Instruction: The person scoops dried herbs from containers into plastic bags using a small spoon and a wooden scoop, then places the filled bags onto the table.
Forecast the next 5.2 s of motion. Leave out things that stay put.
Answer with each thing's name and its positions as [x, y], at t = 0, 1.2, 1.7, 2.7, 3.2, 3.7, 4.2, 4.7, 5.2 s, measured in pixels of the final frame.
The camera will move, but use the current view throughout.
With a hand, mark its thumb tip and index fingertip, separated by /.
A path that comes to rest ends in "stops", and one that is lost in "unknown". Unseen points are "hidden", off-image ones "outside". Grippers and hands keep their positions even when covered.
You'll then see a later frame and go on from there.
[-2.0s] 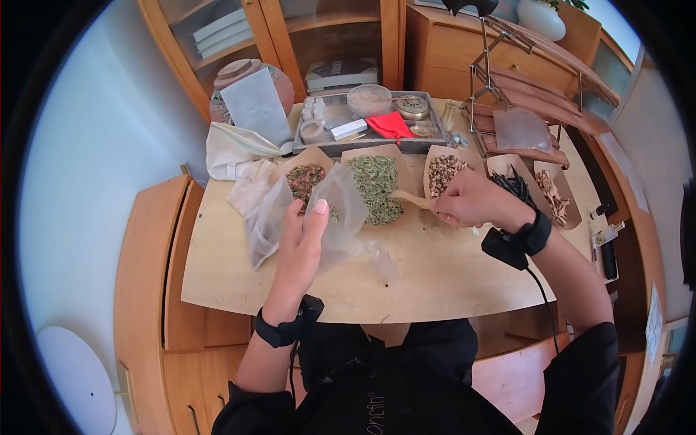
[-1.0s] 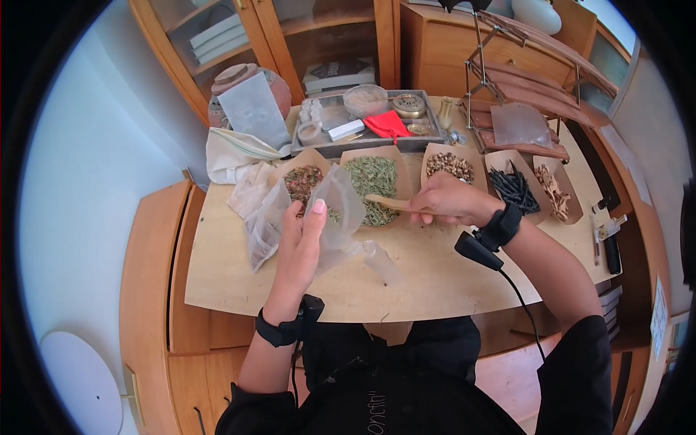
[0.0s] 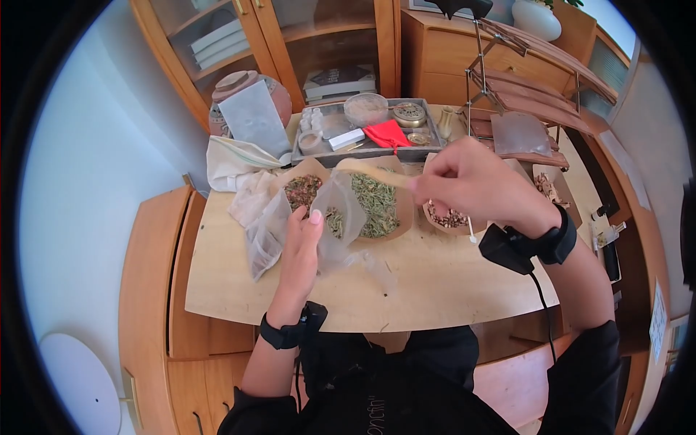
left hand: [313, 212]/[308, 208] [321, 196]/[336, 192] [320, 202]/[333, 197] [315, 208]/[331, 198] [320, 208]/[338, 201] [333, 208]/[310, 204] [334, 205]/[309, 205] [326, 215]/[309, 213] [328, 214]/[313, 212]
right hand: [409, 188]/[428, 206] [427, 210]/[438, 218] [427, 229]/[438, 225] [441, 207]/[454, 212] [420, 221]/[433, 224] [430, 207]/[434, 219] [414, 210]/[429, 221] [439, 216]/[456, 229] [417, 234]/[432, 245]

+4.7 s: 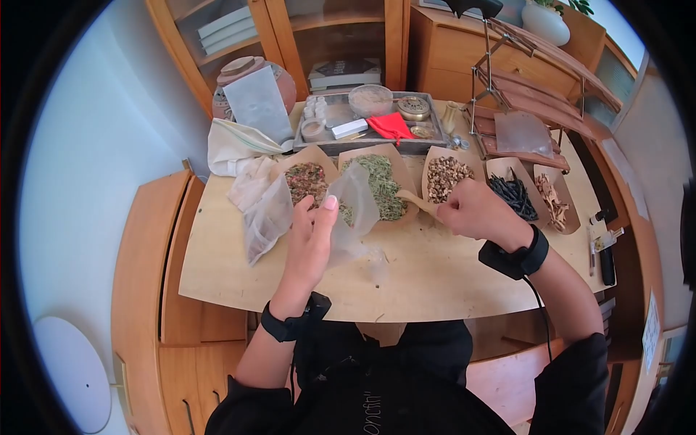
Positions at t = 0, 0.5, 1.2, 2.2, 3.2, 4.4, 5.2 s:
left hand: [328, 200]/[309, 198] [329, 199]/[313, 198] [331, 195]/[305, 193] [319, 199]/[304, 199] [297, 201]/[306, 203] [304, 206]/[310, 205] [319, 202]/[305, 199]
right hand: [440, 208]/[456, 222] [417, 225]/[431, 237] [429, 201]/[431, 214] [418, 198]/[430, 219] [422, 214]/[435, 215] [417, 208]/[430, 218] [429, 202]/[435, 216]

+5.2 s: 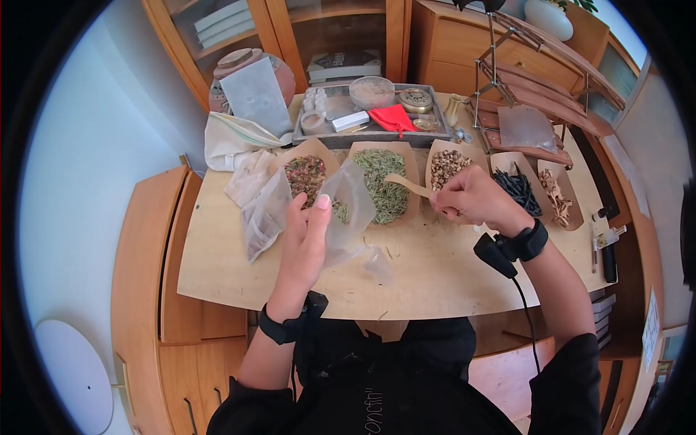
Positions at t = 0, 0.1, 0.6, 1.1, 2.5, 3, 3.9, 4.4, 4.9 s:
left hand: [321, 197]/[306, 194] [323, 195]/[305, 192] [327, 196]/[305, 193] [322, 187]/[308, 188] [297, 175]/[302, 167] [304, 188]/[310, 178] [319, 182]/[305, 181] [334, 165]/[305, 171] [334, 181]/[305, 180]
right hand: [434, 197]/[441, 212] [438, 191]/[444, 207] [407, 213]/[426, 220] [435, 194]/[449, 206] [439, 231]/[452, 231] [448, 208]/[460, 217] [423, 202]/[429, 219] [446, 151]/[456, 178] [415, 192]/[431, 208]

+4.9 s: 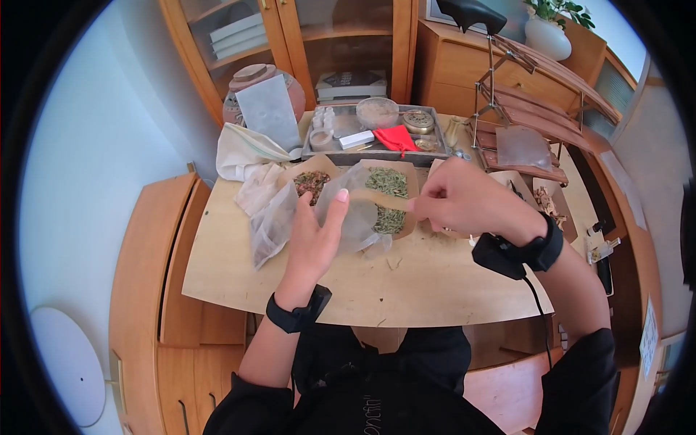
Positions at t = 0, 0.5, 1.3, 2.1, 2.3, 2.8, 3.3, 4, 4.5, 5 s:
left hand: [341, 194]/[313, 193] [340, 234]/[305, 220] [353, 236]/[306, 221] unknown
right hand: [414, 206]/[428, 220] [435, 220]/[445, 233] [415, 224]/[420, 236] [417, 226]/[430, 236] [442, 218]/[454, 236] [414, 230]/[426, 250] [418, 221]/[424, 239] [415, 201]/[427, 222] [423, 215]/[437, 231] [428, 204]/[439, 222]

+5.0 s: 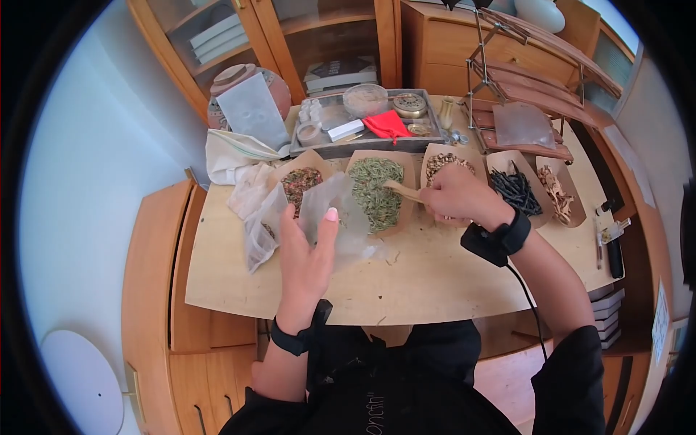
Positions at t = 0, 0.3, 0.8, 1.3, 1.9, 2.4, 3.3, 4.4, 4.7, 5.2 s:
right hand: [423, 193]/[436, 212] [401, 199]/[415, 214] [418, 188]/[426, 204] [411, 198]/[426, 217] [442, 197]/[460, 207] [434, 209]/[447, 231] [427, 204]/[432, 218] [419, 218]/[432, 238] [409, 221]/[421, 237] [430, 194]/[438, 213]

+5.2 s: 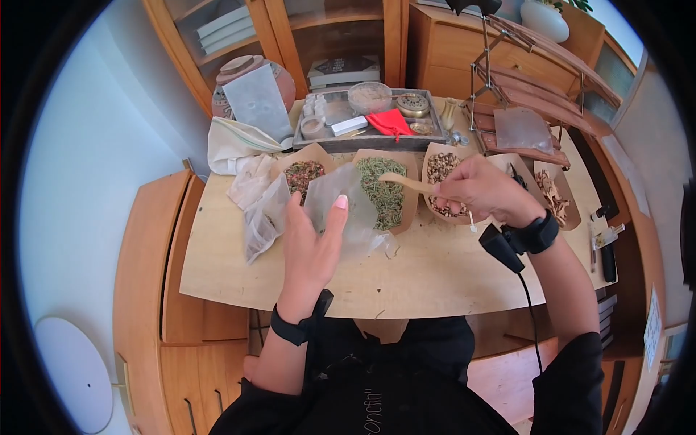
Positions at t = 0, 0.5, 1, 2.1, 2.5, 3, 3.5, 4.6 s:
right hand: [434, 189]/[441, 208] [423, 186]/[435, 208] [412, 201]/[423, 222] [422, 178]/[434, 197] [427, 174]/[440, 197] [413, 178]/[425, 198] [417, 186]/[428, 194] [436, 179]/[447, 197]

